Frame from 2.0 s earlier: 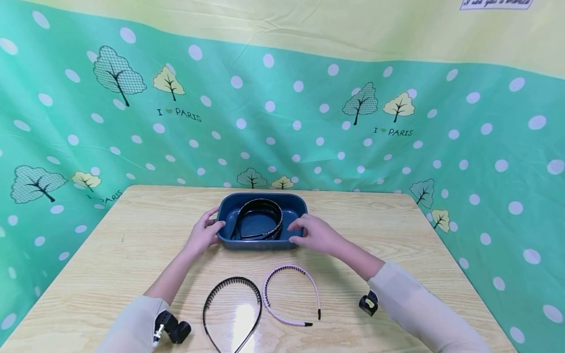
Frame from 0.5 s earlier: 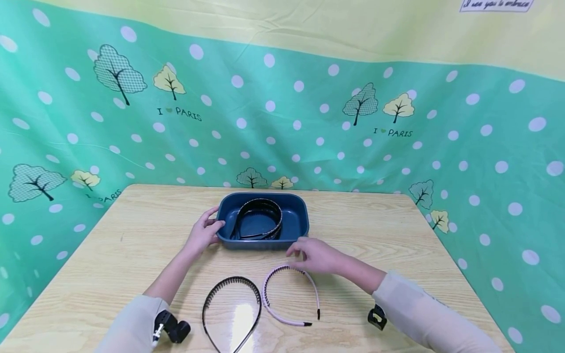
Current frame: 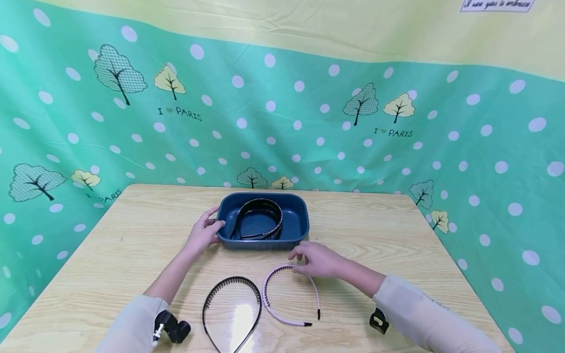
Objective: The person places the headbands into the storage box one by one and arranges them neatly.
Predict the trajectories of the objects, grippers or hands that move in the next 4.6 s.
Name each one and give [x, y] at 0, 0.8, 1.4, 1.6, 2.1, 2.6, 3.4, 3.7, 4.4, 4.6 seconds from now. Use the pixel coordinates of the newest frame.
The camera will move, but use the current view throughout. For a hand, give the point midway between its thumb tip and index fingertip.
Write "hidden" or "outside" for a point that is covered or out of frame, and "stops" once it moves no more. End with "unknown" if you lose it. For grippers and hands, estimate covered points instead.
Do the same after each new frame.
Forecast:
pink toothed headband: [284, 267] [284, 267] [284, 267] [284, 267] [284, 267] [286, 264] [287, 259] [287, 258] [287, 254] [286, 249]
right hand: [288, 268] [288, 272] [282, 271] [281, 271] [282, 271] [288, 268] [290, 264] [291, 262] [291, 257] [290, 255]

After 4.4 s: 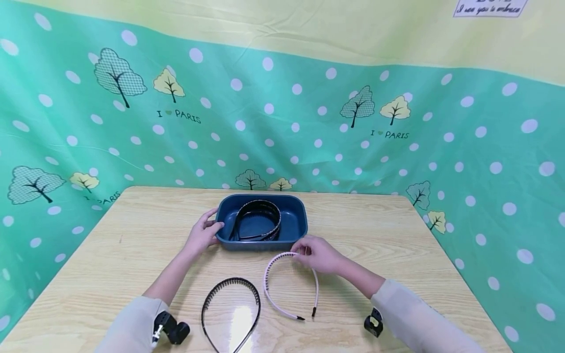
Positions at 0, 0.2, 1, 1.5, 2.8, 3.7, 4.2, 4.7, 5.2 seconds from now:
pink toothed headband: [285, 254] [284, 250] [282, 240] [280, 233] [275, 219] [276, 206] [275, 202] [273, 198] [270, 194]
right hand: [289, 258] [289, 255] [288, 244] [288, 238] [286, 227] [290, 217] [291, 214] [289, 210] [287, 208]

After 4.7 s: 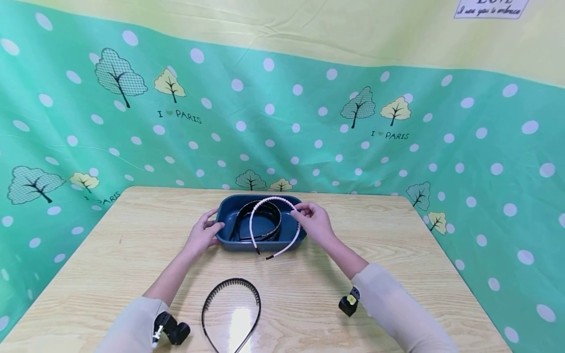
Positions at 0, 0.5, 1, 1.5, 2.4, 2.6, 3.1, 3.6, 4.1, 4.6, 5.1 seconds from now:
pink toothed headband: [274, 198] [271, 194] [270, 191] [268, 188] [264, 187] [262, 187] [260, 187] [261, 187] [262, 187] [261, 189] [259, 192]
right hand: [290, 211] [288, 209] [286, 206] [285, 204] [281, 204] [280, 204] [277, 204] [277, 203] [277, 204] [277, 204] [273, 207]

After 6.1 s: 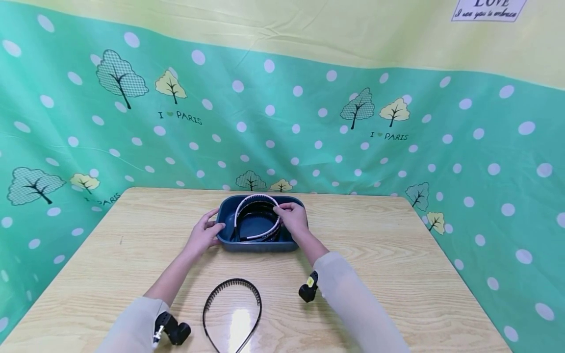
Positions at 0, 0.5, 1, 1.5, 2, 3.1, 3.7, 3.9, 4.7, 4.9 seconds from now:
right hand: [272, 208] [272, 209] [272, 209] [273, 210] [273, 210] [275, 206] [275, 212] [274, 214] [265, 229] [263, 232]

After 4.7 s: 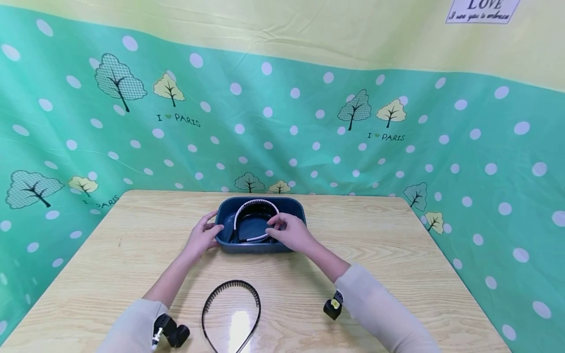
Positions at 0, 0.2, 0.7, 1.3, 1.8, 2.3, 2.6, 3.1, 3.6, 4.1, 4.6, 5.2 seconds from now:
black toothed headband: [234, 282] [234, 282] [234, 282] [234, 282] [234, 282] [233, 282] [234, 282] [233, 283] [232, 282] [236, 278] [239, 272] [242, 262]
right hand: [263, 230] [261, 233] [254, 246] [243, 263] [236, 278] [231, 286] [231, 288] [231, 288] [232, 288] [237, 284] [241, 277] [245, 267]

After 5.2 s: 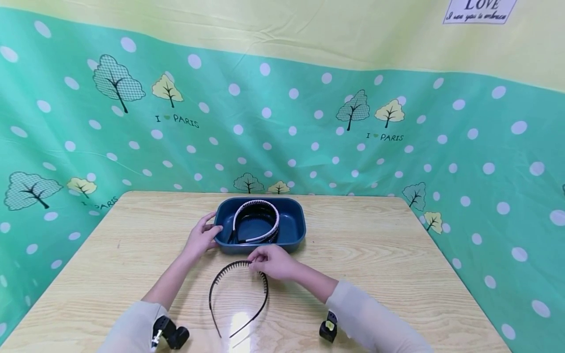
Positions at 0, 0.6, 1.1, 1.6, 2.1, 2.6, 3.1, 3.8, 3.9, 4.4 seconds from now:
black toothed headband: [241, 263] [245, 255] [249, 244] [253, 230] [257, 219] [263, 208] [263, 199] stops
right hand: [244, 268] [248, 260] [253, 249] [261, 234] [265, 224] [272, 214] [273, 205] stops

